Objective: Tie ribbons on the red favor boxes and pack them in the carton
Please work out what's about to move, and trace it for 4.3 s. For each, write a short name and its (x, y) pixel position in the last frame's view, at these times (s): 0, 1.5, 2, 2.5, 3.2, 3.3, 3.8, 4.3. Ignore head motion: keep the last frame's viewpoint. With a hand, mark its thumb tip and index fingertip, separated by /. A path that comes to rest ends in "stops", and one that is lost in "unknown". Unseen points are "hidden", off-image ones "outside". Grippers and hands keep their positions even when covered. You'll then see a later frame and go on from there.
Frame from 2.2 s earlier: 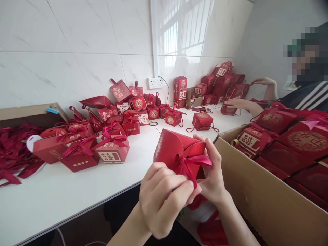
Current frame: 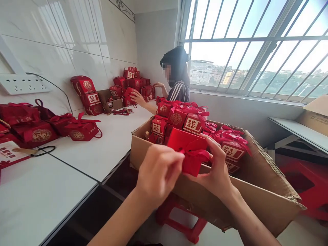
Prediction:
red favor box with gold emblem and bow: (187, 152) (229, 120) hidden hidden hidden hidden hidden hidden
left hand: (179, 159)/(183, 156) (176, 160)/(174, 152) (156, 179)/(157, 159) unknown
right hand: (184, 170)/(207, 139) (224, 123)/(237, 110) unknown

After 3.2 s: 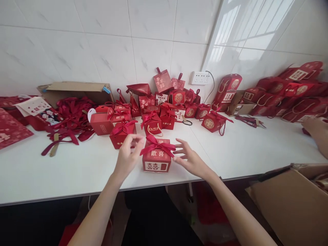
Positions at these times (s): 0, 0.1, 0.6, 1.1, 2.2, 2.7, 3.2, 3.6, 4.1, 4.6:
red favor box with white label and bow: (157, 156) (157, 156) (162, 163) (164, 166) (171, 163) (172, 164) (173, 166) stops
left hand: (145, 145)/(144, 145) (146, 139)/(145, 137) (153, 159)/(152, 151) (163, 148)/(161, 145) (170, 155)/(170, 158) (170, 155)/(169, 158) (173, 156)/(171, 158) (167, 145)/(167, 141) (161, 153)/(156, 164) (161, 153)/(155, 167)
right hand: (172, 158)/(172, 142) (178, 151)/(177, 149) (174, 156)/(180, 169) (176, 168)/(180, 179) (158, 182)/(155, 184) (156, 191)/(156, 189) (185, 160)/(194, 173) (188, 140)/(190, 154) (185, 147)/(191, 160) (188, 151)/(191, 163)

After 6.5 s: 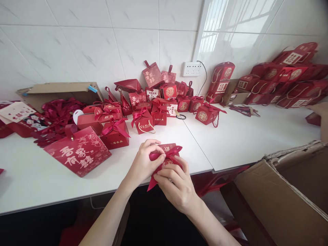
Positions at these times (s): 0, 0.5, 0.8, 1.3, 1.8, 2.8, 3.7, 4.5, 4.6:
left hand: (164, 153)/(164, 157) (164, 153)/(165, 157) (165, 154)/(165, 156) (167, 154)/(166, 157) (152, 146)/(149, 155) (158, 148)/(153, 158) (168, 153)/(169, 157) (167, 149)/(166, 144) (160, 144)/(158, 139)
right hand: (159, 176)/(155, 177) (160, 182)/(157, 184) (190, 161)/(192, 176) (183, 172)/(192, 187) (173, 142)/(185, 155) (155, 171)/(152, 164) (165, 176)/(160, 177) (192, 140)/(194, 155) (181, 139)/(191, 153)

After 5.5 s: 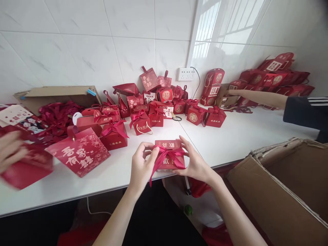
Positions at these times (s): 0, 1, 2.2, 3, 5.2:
red favor box with white label and bow: (169, 155) outside (319, 177) (313, 183) hidden
left hand: (159, 148)/(157, 151) (260, 151)/(261, 147) (273, 192)/(280, 183) (297, 191)/(291, 184) (97, 144)/(79, 138)
right hand: (173, 169)/(178, 135) outside outside outside/(312, 179) unknown

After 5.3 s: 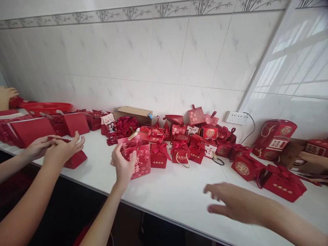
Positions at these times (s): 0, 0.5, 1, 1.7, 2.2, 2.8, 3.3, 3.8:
red floral gift pouch with ribbon loop: (136, 161) (174, 189) (205, 199) (206, 200) (207, 200) (205, 200) (239, 205) outside
left hand: (135, 153)/(128, 147) (167, 181)/(166, 181) (205, 183)/(198, 163) (208, 175)/(212, 175) (202, 183)/(213, 173) (205, 181)/(213, 172) (226, 233)/(206, 181) outside/(310, 232)
right hand: (210, 207)/(206, 197) (190, 177)/(186, 167) (215, 185)/(216, 174) (217, 188)/(206, 182) (212, 189)/(212, 184) (211, 185)/(207, 184) (279, 206)/(275, 207) outside

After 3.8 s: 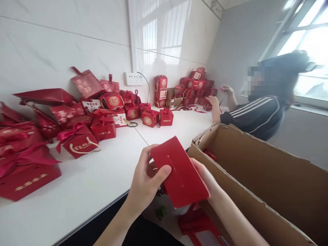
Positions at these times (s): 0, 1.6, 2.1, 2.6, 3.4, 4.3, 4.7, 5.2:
red favor box with gold lettering and bow: (28, 172) (28, 172) (22, 177) (19, 187) (80, 201) (90, 195) (103, 187) (111, 187)
left hand: (167, 165)/(161, 147) (135, 166)/(137, 158) (41, 170)/outside (20, 196)/outside (46, 214)/(44, 203) (83, 186)/(89, 188) (99, 180)/(101, 183) (105, 177)/(107, 179)

